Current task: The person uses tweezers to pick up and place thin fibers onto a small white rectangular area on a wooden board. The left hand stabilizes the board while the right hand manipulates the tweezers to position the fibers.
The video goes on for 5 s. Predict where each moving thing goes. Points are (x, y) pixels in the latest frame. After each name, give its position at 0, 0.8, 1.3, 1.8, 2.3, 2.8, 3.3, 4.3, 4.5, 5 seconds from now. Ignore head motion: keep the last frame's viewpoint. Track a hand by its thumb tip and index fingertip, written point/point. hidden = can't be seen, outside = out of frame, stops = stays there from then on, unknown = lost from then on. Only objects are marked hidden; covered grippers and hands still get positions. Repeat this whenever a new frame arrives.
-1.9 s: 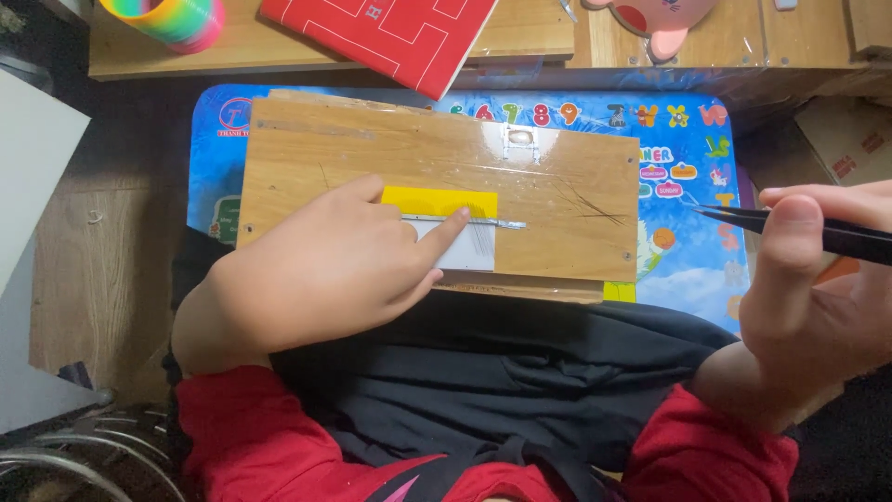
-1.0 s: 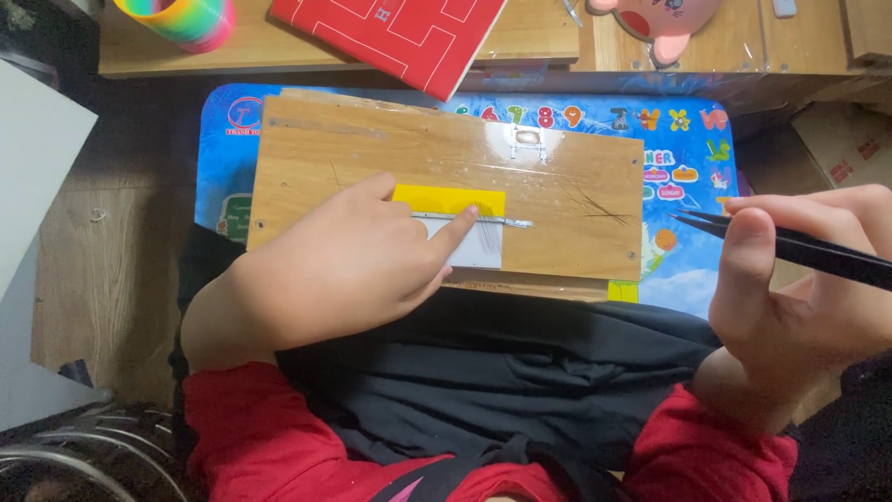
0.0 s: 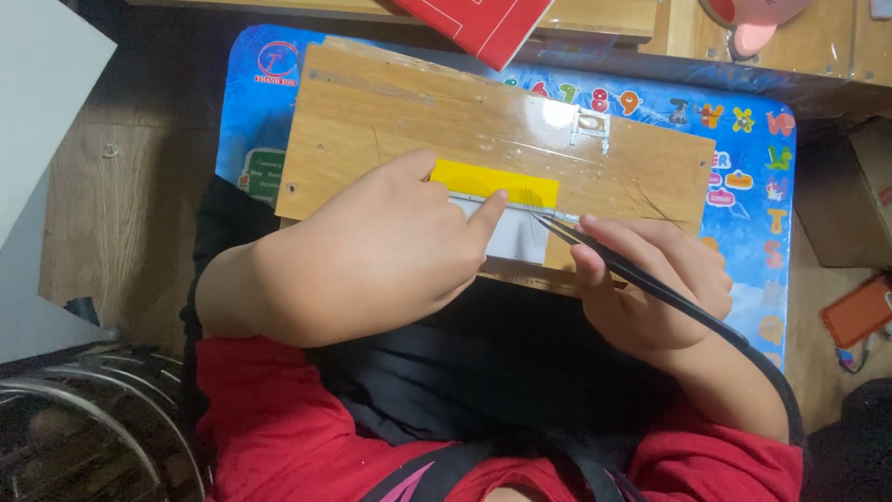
black tweezers: (648, 283) (644, 274) (639, 276) (633, 277) (628, 281) (629, 288) (666, 236) stops
left hand: (482, 265)/(505, 189) (464, 262)/(502, 194) (457, 247)/(505, 193) (461, 247)/(507, 193) (460, 258)/(505, 197) (469, 264)/(506, 197) (466, 257)/(507, 196) (463, 247)/(507, 197) (459, 243)/(506, 194) (458, 242)/(508, 194)
right hand: (574, 248)/(588, 221) (576, 244)/(589, 218) (570, 245)/(583, 220) (565, 246)/(578, 222) (564, 252)/(578, 227) (576, 248)/(586, 232) (606, 198)/(597, 202) (603, 199)/(597, 198) (599, 199)/(599, 198) (596, 202)/(596, 199)

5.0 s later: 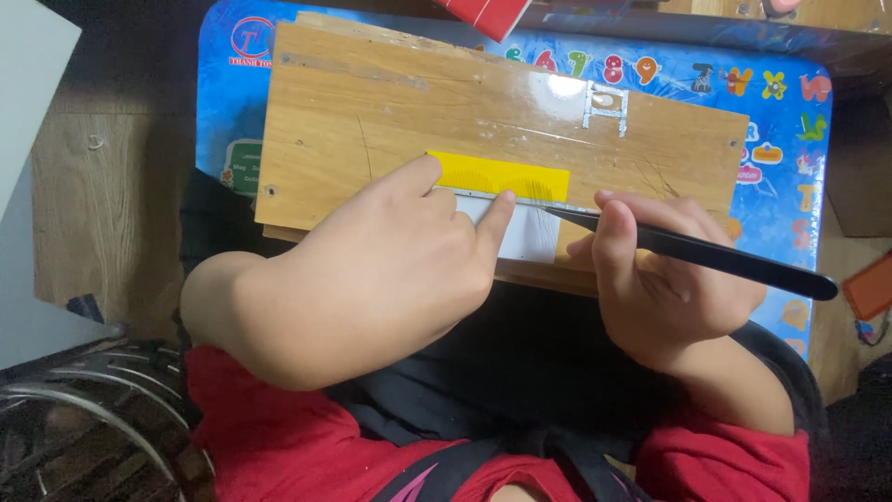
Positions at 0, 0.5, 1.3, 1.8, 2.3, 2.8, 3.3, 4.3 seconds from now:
black tweezers: (693, 250) (687, 253) (685, 255) (707, 244) (691, 250) (688, 255) (689, 261) (682, 279)
left hand: (457, 249)/(512, 192) (460, 248)/(515, 192) (469, 251)/(511, 192) (468, 251)/(513, 191) (465, 241)/(515, 189) (469, 233)/(520, 187) (473, 230)/(525, 186) (483, 227)/(530, 186)
right hand: (613, 204)/(613, 198) (612, 206)/(610, 203) (603, 211)/(611, 205) (632, 196)/(625, 196) (612, 200)/(615, 199) (608, 200)/(613, 199) (604, 205)/(611, 201) (601, 228)/(602, 216)

